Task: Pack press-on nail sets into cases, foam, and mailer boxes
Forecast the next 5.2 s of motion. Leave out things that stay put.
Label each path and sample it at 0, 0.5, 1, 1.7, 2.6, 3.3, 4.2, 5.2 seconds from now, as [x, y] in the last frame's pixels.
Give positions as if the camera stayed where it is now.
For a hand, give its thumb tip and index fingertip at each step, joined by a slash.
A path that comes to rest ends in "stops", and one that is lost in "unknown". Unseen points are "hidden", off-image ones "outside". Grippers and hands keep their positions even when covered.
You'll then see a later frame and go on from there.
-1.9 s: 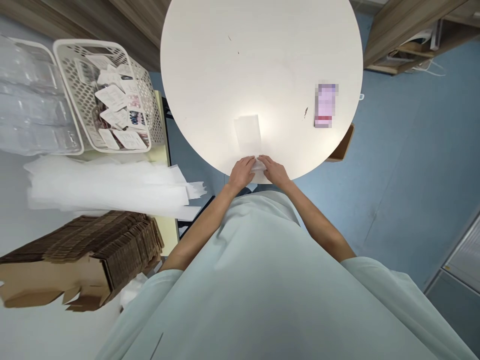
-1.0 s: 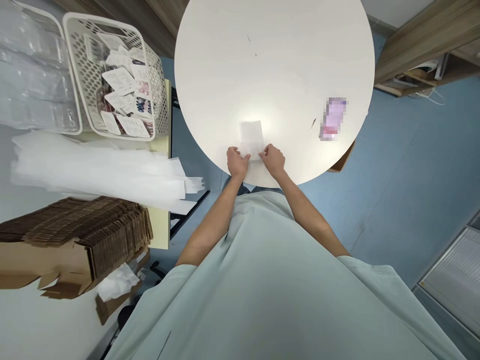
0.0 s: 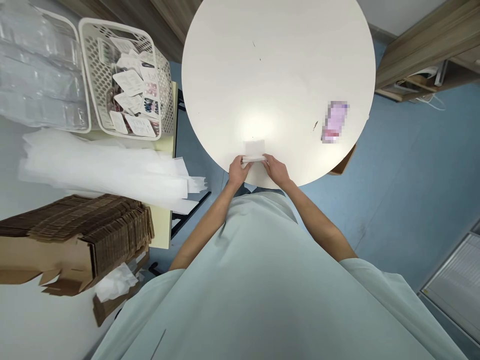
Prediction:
white foam-wrapped nail case: [254, 153] [251, 151] [253, 161] [218, 145] stops
brown cardboard mailer box: [43, 264] [43, 264] [43, 264] [43, 264] [43, 264] [32, 261] [24, 274] [229, 173]
left hand: [251, 163]/[249, 160] [250, 154]/[247, 157] [248, 165]/[243, 160] [211, 153]/[212, 147] [225, 188]/[207, 172] [90, 265]/[87, 258] [6, 323]/[9, 305] [224, 197]/[242, 187]
right hand: [263, 162]/[261, 156] [258, 148]/[253, 141] [257, 163]/[259, 167] [223, 146]/[226, 154] [207, 164]/[212, 170] [87, 255]/[101, 248] [113, 259]/[109, 248] [271, 179]/[276, 166]

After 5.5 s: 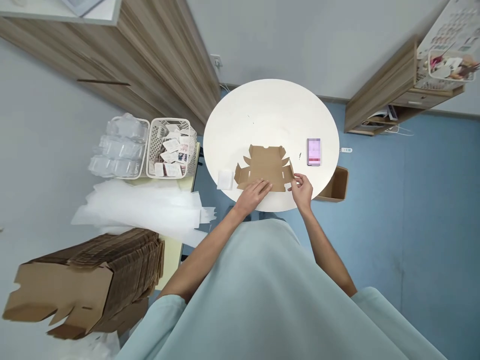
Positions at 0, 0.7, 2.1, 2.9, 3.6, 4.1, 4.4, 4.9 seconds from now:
white foam-wrapped nail case: [225, 179] [225, 179] [225, 179] [225, 179] [225, 179] [225, 179] [225, 179] [237, 181]
left hand: [261, 191]/[273, 187] [252, 199]/[257, 189] [244, 186]/[243, 184] [250, 187]/[251, 188] [249, 188]/[251, 189] [247, 185]/[245, 189] [228, 184]/[219, 180] [234, 185]/[230, 179]
right hand: [293, 181]/[293, 177] [283, 177]/[287, 170] [269, 194]/[272, 170] [274, 187]/[279, 172] [276, 183]/[276, 184] [276, 182]/[279, 184] [280, 183]/[283, 184] [272, 183]/[273, 181]

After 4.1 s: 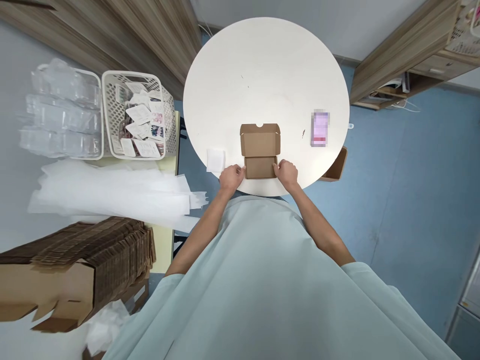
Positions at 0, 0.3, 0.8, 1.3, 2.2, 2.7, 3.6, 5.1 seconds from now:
white foam-wrapped nail case: [216, 160] [215, 159] [230, 163] [260, 167] [261, 171] [261, 171] hidden hidden
left hand: [241, 168]/[240, 172] [219, 166]/[208, 160] [227, 168]/[221, 161] [254, 168]/[251, 156] [253, 162]/[249, 156] [250, 140]/[236, 131] [249, 172]/[245, 157] [248, 178]/[246, 165]
right hand: [275, 164]/[277, 167] [280, 167]/[283, 167] [272, 167]/[272, 165] [268, 167]/[269, 166] [272, 159]/[274, 161] [277, 144]/[283, 138] [277, 171]/[279, 157] [277, 174]/[277, 167]

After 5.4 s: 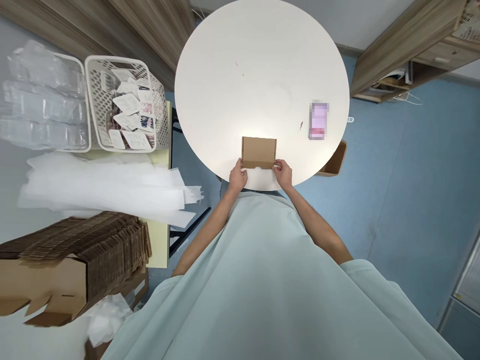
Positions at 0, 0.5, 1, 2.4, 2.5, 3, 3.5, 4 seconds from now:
brown cardboard mailer box: [259, 153] [258, 154] [260, 159] [274, 188] [282, 192] [320, 196] [362, 173] [348, 156]
left hand: [245, 171]/[242, 157] [242, 163]/[242, 158] [244, 158]/[243, 157] [263, 190]/[262, 189] [268, 195]/[268, 194] [307, 196]/[302, 199] [345, 172]/[342, 174] [340, 161]/[333, 159]
right hand: [275, 167]/[273, 161] [273, 162]/[271, 159] [278, 157]/[275, 159] [293, 185]/[289, 182] [299, 190]/[295, 186] [345, 200]/[339, 198] [386, 177]/[378, 181] [357, 159]/[357, 160]

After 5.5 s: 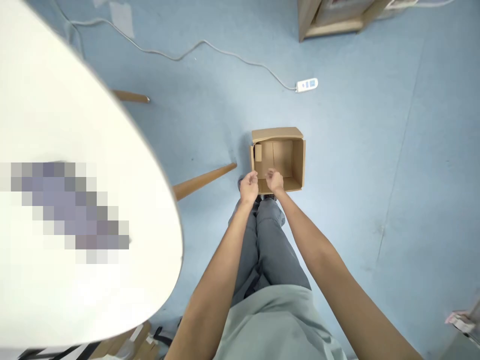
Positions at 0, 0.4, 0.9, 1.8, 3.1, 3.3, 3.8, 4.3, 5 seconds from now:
left hand: [260, 177]/[259, 175] [283, 237]/[283, 226] unknown
right hand: [264, 174]/[264, 170] [289, 234]/[289, 225] unknown

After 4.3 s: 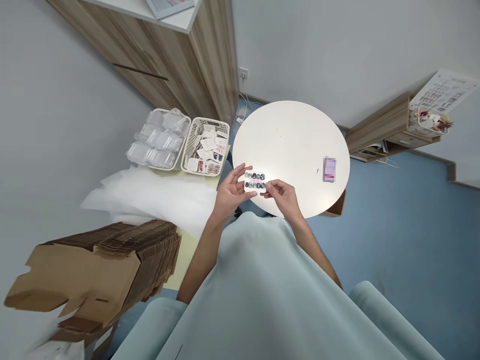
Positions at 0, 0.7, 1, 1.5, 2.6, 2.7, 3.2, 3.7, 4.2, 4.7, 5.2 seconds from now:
card of dark press-on nails: [255, 181] [281, 183] [286, 182] [286, 182] [283, 191] [282, 191] [281, 180] [283, 181] [287, 189] [290, 183] [298, 188]
left hand: [257, 193]/[247, 163] [292, 201]/[283, 175] [284, 194]/[287, 171] [282, 194]/[285, 160] [274, 187]/[278, 189] [274, 187]/[283, 192] [285, 191]/[273, 175] [270, 182]/[263, 172] [283, 192]/[288, 184] [291, 198]/[274, 170] [288, 188]/[278, 178]
right hand: [264, 182]/[264, 188] [291, 187]/[285, 196] [295, 189]/[293, 195] [296, 186]/[294, 195] [295, 184]/[292, 188] [294, 185]/[290, 189] [290, 181]/[290, 185] [298, 173]/[296, 182] [299, 174]/[293, 183] [301, 182]/[297, 188] [313, 177]/[310, 186]

